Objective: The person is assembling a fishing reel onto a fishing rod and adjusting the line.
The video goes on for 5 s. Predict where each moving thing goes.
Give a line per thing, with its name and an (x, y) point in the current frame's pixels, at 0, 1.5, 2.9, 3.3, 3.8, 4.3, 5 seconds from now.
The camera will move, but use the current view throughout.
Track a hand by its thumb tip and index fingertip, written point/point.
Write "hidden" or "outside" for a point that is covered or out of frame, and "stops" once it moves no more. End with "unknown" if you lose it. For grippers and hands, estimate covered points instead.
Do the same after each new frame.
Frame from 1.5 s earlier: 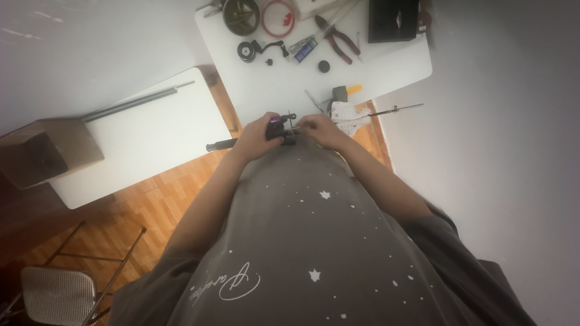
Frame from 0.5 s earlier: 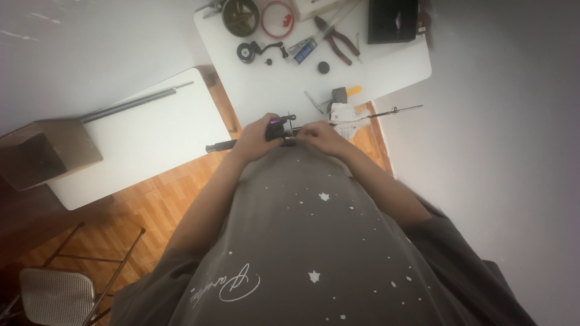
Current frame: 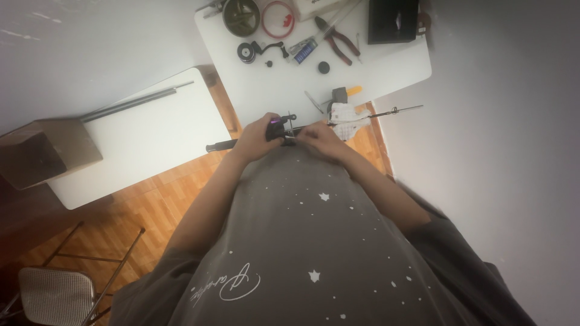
right hand: (298, 139)/(298, 142) (296, 127)/(298, 126) (296, 131)/(298, 129) (297, 131)/(298, 130) (295, 128)/(298, 126) (296, 126)/(295, 127) (298, 134)/(297, 136)

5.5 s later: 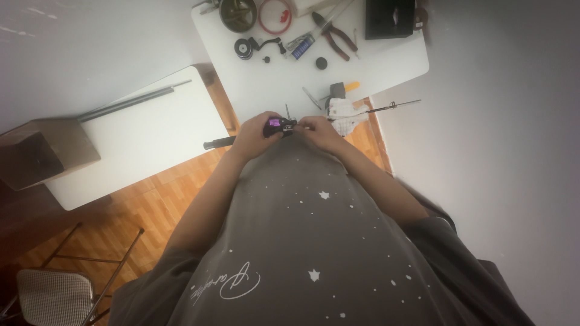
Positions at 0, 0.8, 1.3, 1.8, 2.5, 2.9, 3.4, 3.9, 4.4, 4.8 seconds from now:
left hand: (280, 135)/(277, 117) (278, 127)/(273, 113) (277, 123)/(271, 103) (277, 123)/(272, 108) (277, 123)/(273, 110) (279, 127)/(275, 110) (281, 129)/(277, 110) (280, 130)/(278, 111) (283, 142)/(277, 106) (280, 142)/(275, 105)

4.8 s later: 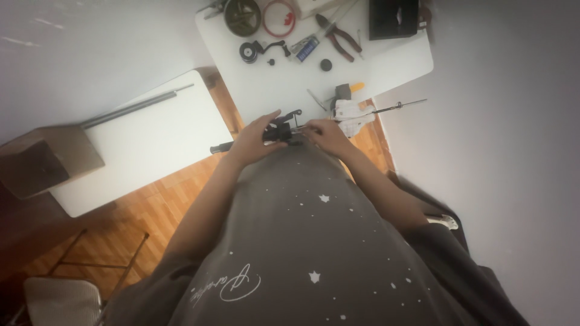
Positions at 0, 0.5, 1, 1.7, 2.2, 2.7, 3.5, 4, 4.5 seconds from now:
black fishing rod with spinning reel: (283, 132) (285, 135) (295, 131) (298, 125) stops
small cotton swab: (303, 127) (309, 137) (315, 127) (319, 119) (321, 116) (319, 115) (317, 123) (315, 125) (313, 129)
left hand: (284, 146)/(279, 110) (275, 146)/(278, 115) (288, 143)/(291, 116) (294, 137)/(288, 113) (293, 138)/(291, 115) stops
right hand: (304, 130)/(303, 132) (308, 138)/(307, 139) (313, 129)/(314, 127) (318, 121)/(319, 121) (318, 118)/(320, 118) (316, 115)/(318, 116) (318, 121)/(315, 121) (317, 126)/(317, 128) (317, 128)/(315, 134)

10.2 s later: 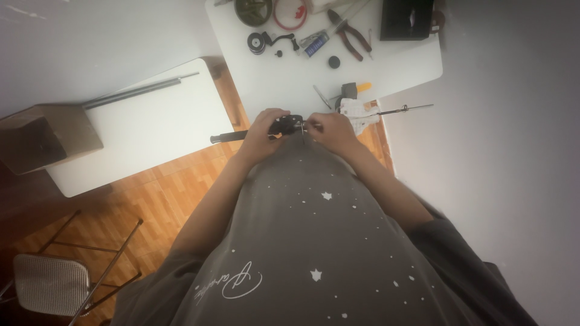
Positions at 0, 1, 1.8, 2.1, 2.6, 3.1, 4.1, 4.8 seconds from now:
small cotton swab: (312, 125) (311, 124) (312, 124) (313, 124) (316, 124) (322, 119) stops
left hand: (287, 138)/(288, 113) (284, 125)/(282, 106) stops
right hand: (308, 125)/(309, 125) (307, 126)/(308, 126) (312, 126)/(313, 126) (312, 125)/(313, 125) (314, 125)/(315, 124) (318, 123)/(319, 122) (323, 121)/(323, 121) (327, 121)/(328, 120)

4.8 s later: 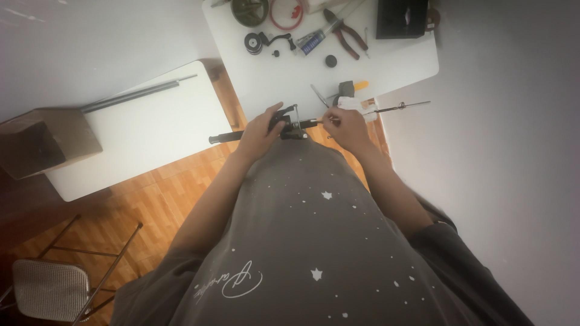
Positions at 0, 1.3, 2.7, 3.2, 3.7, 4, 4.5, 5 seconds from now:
small cotton swab: (320, 120) (307, 126) (304, 117) (303, 115) (303, 119) (305, 122) (304, 127) (301, 127)
right hand: (326, 120)/(327, 120) (304, 128)/(304, 127) (300, 118)/(303, 118) (303, 115)/(302, 118) (304, 119)/(301, 119) (304, 123)/(302, 122) (308, 126)/(306, 130) (304, 129)/(302, 128)

